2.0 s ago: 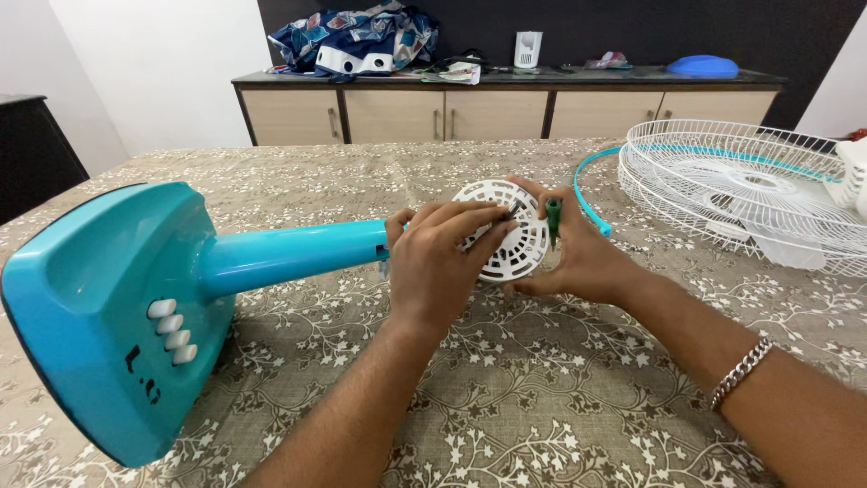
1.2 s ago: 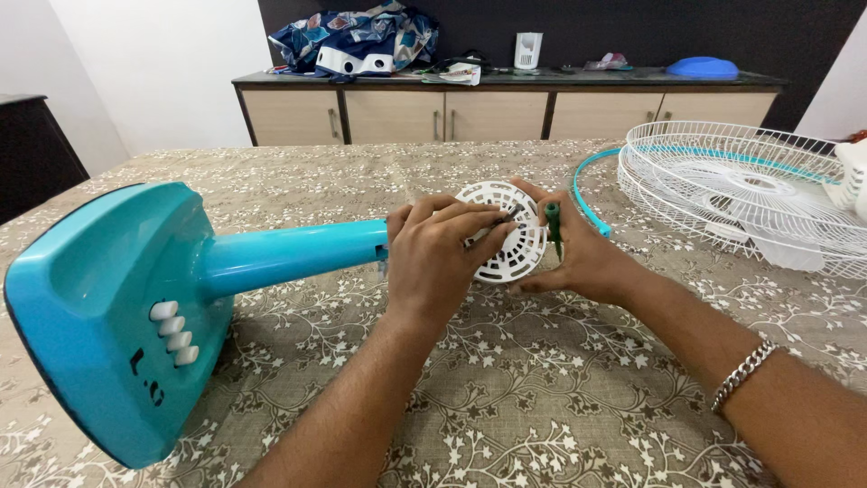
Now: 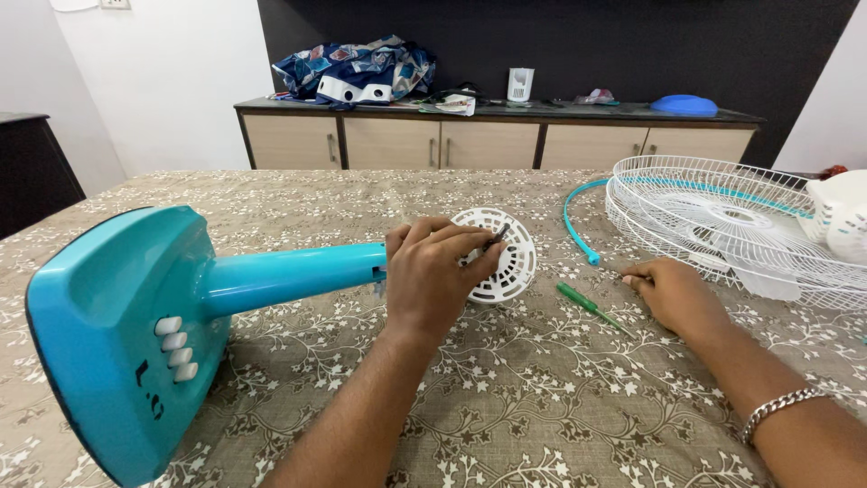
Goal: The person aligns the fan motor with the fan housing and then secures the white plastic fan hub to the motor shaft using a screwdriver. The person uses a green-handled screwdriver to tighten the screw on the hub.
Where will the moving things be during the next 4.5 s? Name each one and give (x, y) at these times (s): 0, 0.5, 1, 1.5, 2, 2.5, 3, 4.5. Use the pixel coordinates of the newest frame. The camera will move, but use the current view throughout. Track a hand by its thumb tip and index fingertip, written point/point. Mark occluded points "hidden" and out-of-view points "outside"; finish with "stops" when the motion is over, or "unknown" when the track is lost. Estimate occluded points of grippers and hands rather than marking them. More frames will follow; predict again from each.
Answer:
small metal screw: hidden (635, 282) (524, 248) (500, 268) (500, 270) (499, 273) (499, 283) (496, 287)
right hand: (626, 281)/(622, 275) (639, 280)/(639, 279) (537, 254)/(525, 257) (509, 274)/(497, 273) (503, 274)/(516, 266) (504, 275)/(502, 275) (505, 292)/(514, 274) (504, 298)/(511, 295)

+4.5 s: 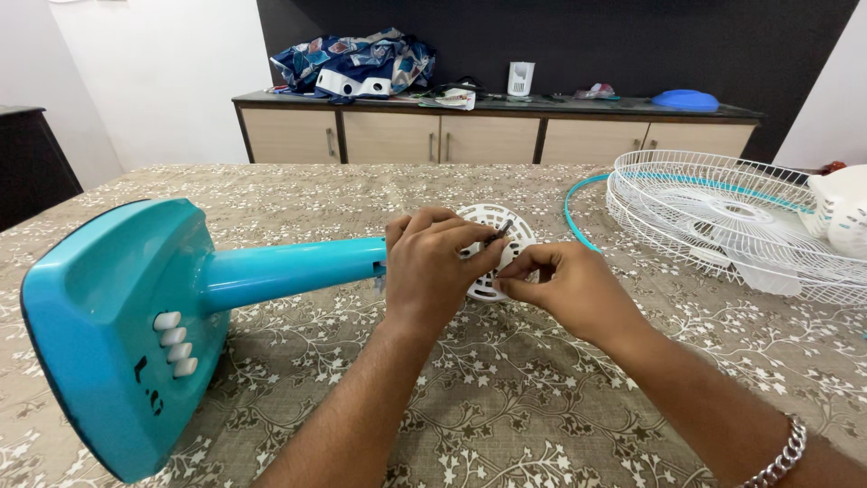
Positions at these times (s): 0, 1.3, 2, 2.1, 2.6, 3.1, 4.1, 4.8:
small metal screw: hidden hidden hidden hidden hidden (621, 271) (549, 247) (530, 250)
right hand: (504, 291)/(511, 288) (494, 281)/(504, 277) (491, 277)/(512, 277) (493, 277)/(514, 275) (626, 253)/(631, 245) (629, 274)/(629, 268) (559, 249)/(544, 246) (537, 252)/(530, 252)

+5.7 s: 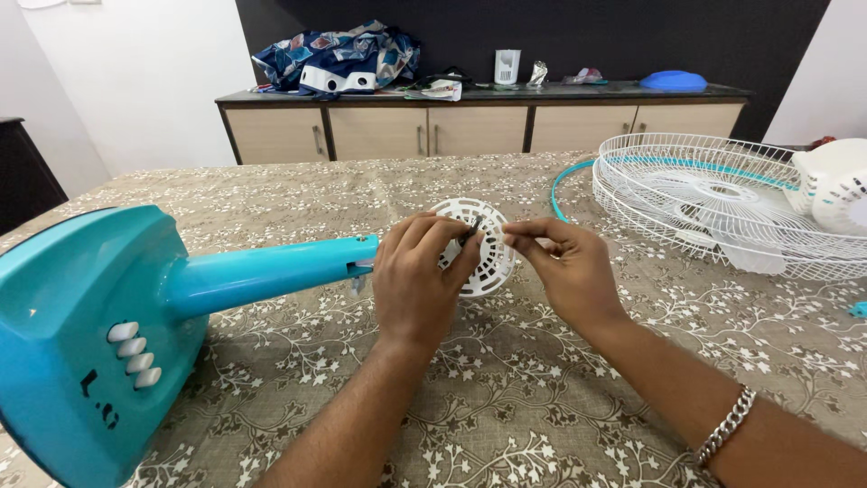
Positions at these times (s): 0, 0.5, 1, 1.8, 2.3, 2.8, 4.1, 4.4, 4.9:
small metal screw: (503, 235) (487, 237) (486, 239) (484, 238) (485, 237) (484, 239) hidden hidden hidden
left hand: (479, 242)/(461, 233) (478, 240)/(460, 233) (480, 241)/(462, 234) (481, 240)/(463, 235) (481, 241)/(462, 235) (480, 243)/(462, 236) (479, 239)/(461, 232) (475, 237)/(455, 229) (477, 239)/(441, 226)
right hand: (511, 242)/(502, 231) (494, 246)/(493, 235) (492, 252)/(492, 238) (492, 249)/(490, 234) (489, 247)/(491, 236) (488, 248)/(500, 240) (544, 216)/(554, 223) (612, 246)/(609, 235) (603, 259)/(606, 253)

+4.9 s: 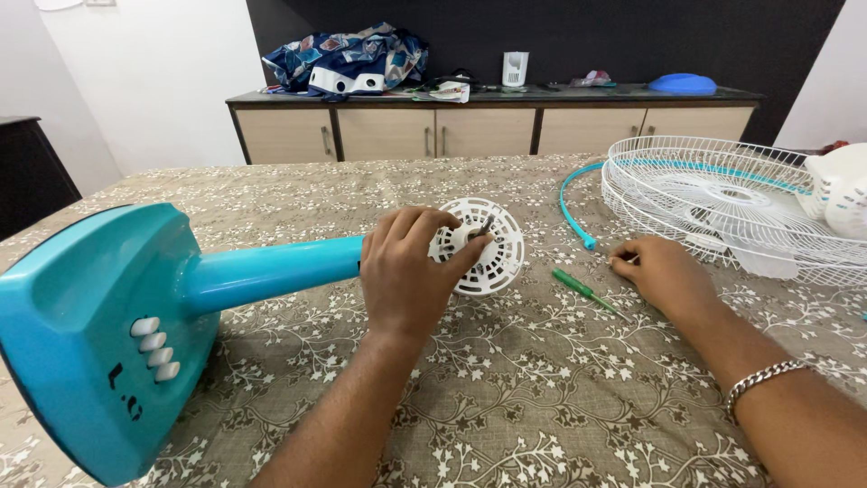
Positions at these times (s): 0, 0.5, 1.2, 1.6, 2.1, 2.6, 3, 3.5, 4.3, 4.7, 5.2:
green-handled screwdriver: (583, 290) (583, 290) (583, 290) (583, 290) hidden hidden hidden (576, 282) (578, 248) (532, 170) (522, 182)
small metal screw: hidden hidden (572, 228) (539, 206) (480, 223) (477, 220) hidden hidden hidden hidden hidden
left hand: (486, 242)/(451, 228) (485, 245)/(450, 239) (486, 244)/(439, 217) (487, 244)/(438, 214) (488, 255)/(446, 219) (484, 253)/(469, 231) (480, 243)/(472, 235) stops
right hand: (610, 263)/(613, 257) (612, 264)/(624, 260) (587, 236)/(577, 228) (533, 219)/(539, 199) (488, 236)/(481, 205) (491, 228)/(484, 199) (491, 224)/(486, 195) (559, 269)/(554, 263) (571, 257)/(572, 250) (544, 155)/(549, 139) (527, 172)/(537, 162)

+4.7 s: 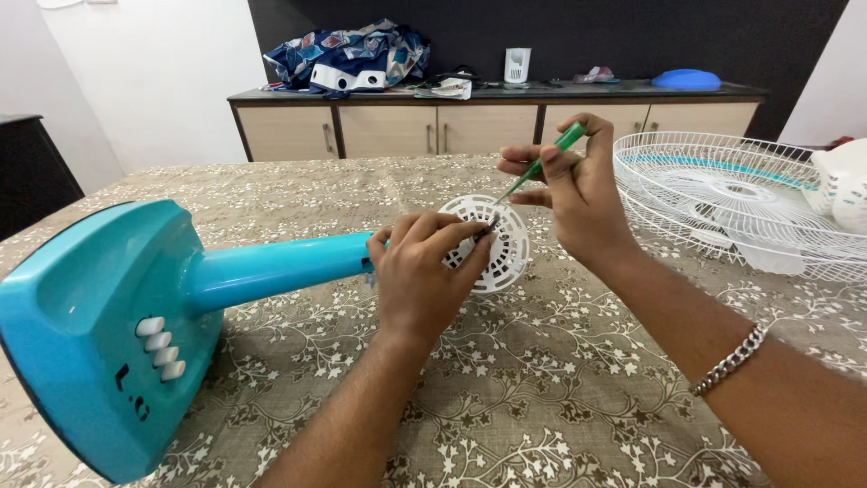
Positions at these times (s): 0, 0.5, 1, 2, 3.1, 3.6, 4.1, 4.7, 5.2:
green-handled screwdriver: (539, 164) (527, 177) (523, 179) (488, 194) (491, 188) (493, 185) (493, 189) (493, 183) (494, 182)
right hand: (552, 148)/(557, 133) (534, 166)/(544, 156) (521, 174)/(532, 159) (496, 187)/(478, 154) (483, 193)/(478, 160) (489, 196)/(484, 160) (500, 181)/(487, 143) (501, 181)/(494, 141) (507, 180)/(499, 143)

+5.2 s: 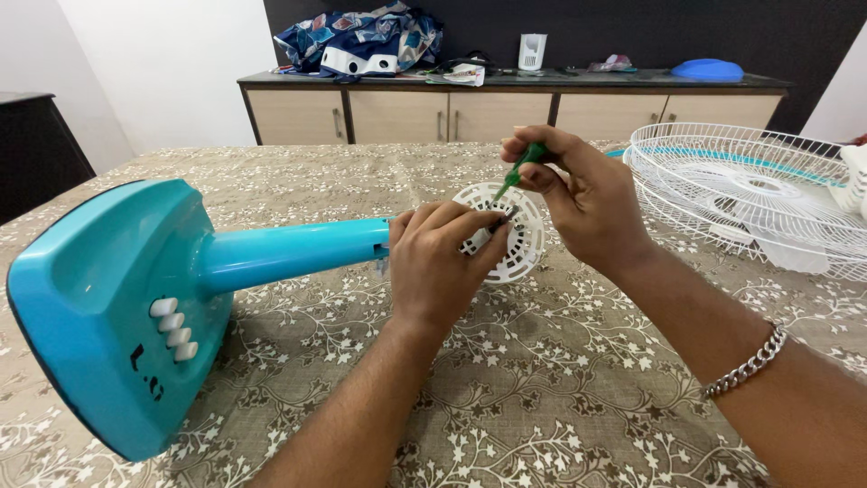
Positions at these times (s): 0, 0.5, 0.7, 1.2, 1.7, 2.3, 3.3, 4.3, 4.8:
green-handled screwdriver: (518, 171) (505, 177) (507, 176) (513, 176) (501, 179) (510, 181) (501, 172) (509, 169) (520, 166)
right hand: (529, 170)/(522, 131) (513, 187)/(497, 153) (516, 172)/(509, 150) (504, 189)/(509, 152) (496, 194)/(500, 164) (516, 186)/(498, 139) (498, 185)/(491, 151) (508, 177)/(505, 143) (515, 171)/(524, 146)

